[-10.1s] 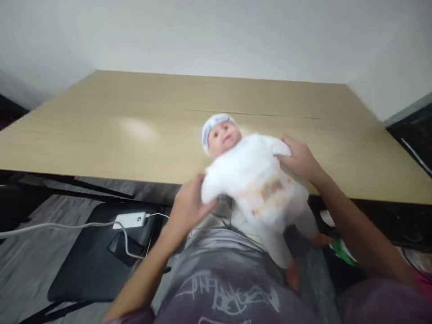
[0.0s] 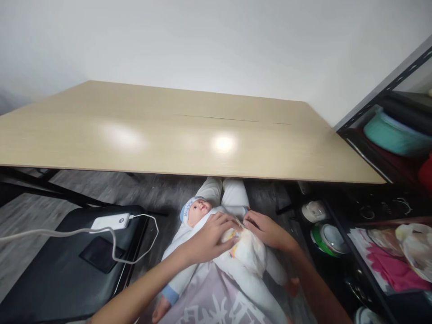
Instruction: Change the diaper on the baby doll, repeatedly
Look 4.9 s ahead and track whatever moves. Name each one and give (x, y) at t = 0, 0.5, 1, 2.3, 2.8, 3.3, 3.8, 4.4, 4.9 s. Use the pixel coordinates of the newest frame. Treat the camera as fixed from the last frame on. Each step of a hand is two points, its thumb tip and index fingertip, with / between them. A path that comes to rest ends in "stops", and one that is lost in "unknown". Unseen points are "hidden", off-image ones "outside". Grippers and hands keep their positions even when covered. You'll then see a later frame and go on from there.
baby doll in white outfit: (221, 241) (221, 241) (221, 241) (223, 239) (218, 241) (218, 235) (218, 230) (217, 232) (213, 248)
white disposable diaper: (243, 250) (244, 252) (241, 250) (270, 275) (256, 222) (242, 205) (241, 213) (237, 199) (237, 199)
left hand: (239, 241)/(244, 233) (237, 243)/(235, 242) (214, 254)/(214, 256) (269, 252)/(273, 236) (259, 261)/(264, 242) unknown
right hand: (244, 223)/(246, 229) (244, 227)/(245, 232) (239, 223)/(233, 218) (265, 283)/(254, 267) (254, 224)/(257, 221) (246, 197)/(256, 194) (242, 192)/(242, 192) (226, 211)/(222, 201) (220, 218)/(219, 212)

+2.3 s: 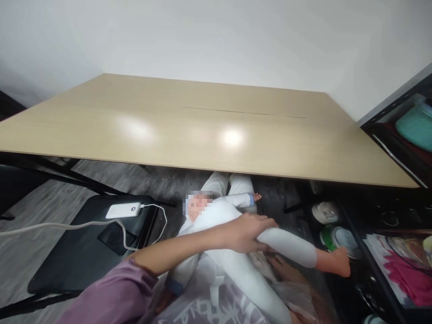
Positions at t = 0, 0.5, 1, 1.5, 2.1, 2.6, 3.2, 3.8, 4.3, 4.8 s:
baby doll in white outfit: (226, 236) (221, 239) (221, 233) (222, 229) (220, 231) (216, 244) (241, 260) (236, 180) (235, 159) (232, 128)
white disposable diaper: (273, 274) (261, 220) (248, 202) (246, 212) (244, 201) stops
left hand: (274, 253)/(279, 236) (263, 262)/(270, 243) unknown
right hand: (268, 281)/(257, 264) (259, 222)/(263, 219) (253, 194)/(263, 191) (248, 188)/(248, 188) (232, 207)/(228, 196) (225, 214)/(224, 207) (269, 220)/(266, 201) (269, 163)/(273, 159) (265, 150)/(269, 148) (257, 127)/(260, 123)

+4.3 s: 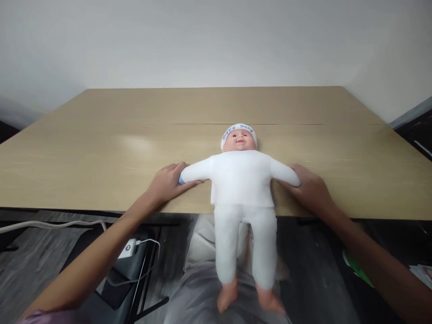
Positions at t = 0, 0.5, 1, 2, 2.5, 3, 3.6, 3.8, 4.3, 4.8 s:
baby doll in white outfit: (244, 198) (235, 147) (234, 117) (236, 113) stops
white disposable diaper: (259, 254) (259, 254) (259, 254) (259, 254) (259, 254) (261, 257) (268, 318) (252, 256) (243, 238) (241, 234)
left hand: (200, 182)/(189, 174) (202, 142)/(192, 137) (204, 117)/(196, 111) (221, 178)/(215, 186) (205, 246)/(196, 257) (246, 235)/(238, 240) outside/(258, 296) (245, 257)/(245, 231) (234, 232)/(235, 218) (232, 234)/(234, 220)
right hand: (280, 178)/(284, 173) (266, 142)/(269, 136) (257, 117)/(264, 114) (261, 164)/(279, 174) (341, 262)/(336, 256) (294, 246)/(282, 249) outside/(278, 294) (255, 261)/(255, 257) (253, 226)/(254, 216) (281, 180)/(288, 175)

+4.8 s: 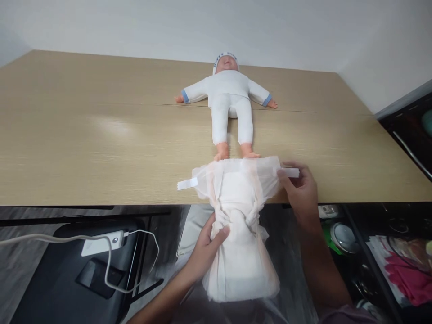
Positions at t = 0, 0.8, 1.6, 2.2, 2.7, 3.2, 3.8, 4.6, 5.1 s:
baby doll in white outfit: (230, 95) (230, 95) (230, 95) (231, 84) (227, 85) (226, 93) (225, 95) (224, 104) (224, 104)
white disposable diaper: (238, 225) (237, 202) (235, 197) (230, 151) (226, 132) (225, 130) (225, 130) (226, 113) (225, 104)
left hand: (228, 224)/(228, 209) (205, 186)/(213, 179) (244, 145)/(252, 141) (244, 53)/(245, 54) (244, 73)/(241, 64) (218, 133)/(222, 115) (198, 145)/(214, 131) (214, 107)/(215, 106) (218, 78)/(218, 90)
right hand: (277, 170)/(283, 165) (225, 201)/(216, 177) (220, 200)/(214, 173) (214, 133)/(213, 118) (229, 113)/(229, 111) unknown

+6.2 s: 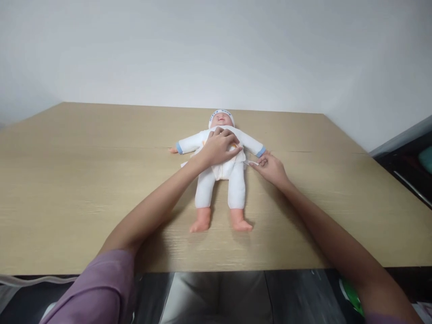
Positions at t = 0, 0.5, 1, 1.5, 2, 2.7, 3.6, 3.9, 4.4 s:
left hand: (242, 149)/(239, 145) (243, 159)/(240, 143) (238, 159)/(238, 135) (194, 162)/(189, 157) (192, 151)/(181, 159) (210, 141)/(205, 142) (223, 177)/(209, 180) (218, 176)/(211, 179) (218, 175)/(210, 173)
right hand: (250, 163)/(260, 164) (253, 147)/(257, 154) (233, 151)/(232, 144) (234, 157)/(227, 144) (206, 152)/(209, 148) (217, 144)/(212, 136) (226, 181)/(230, 183) (226, 188)/(225, 178) (224, 181)/(231, 173)

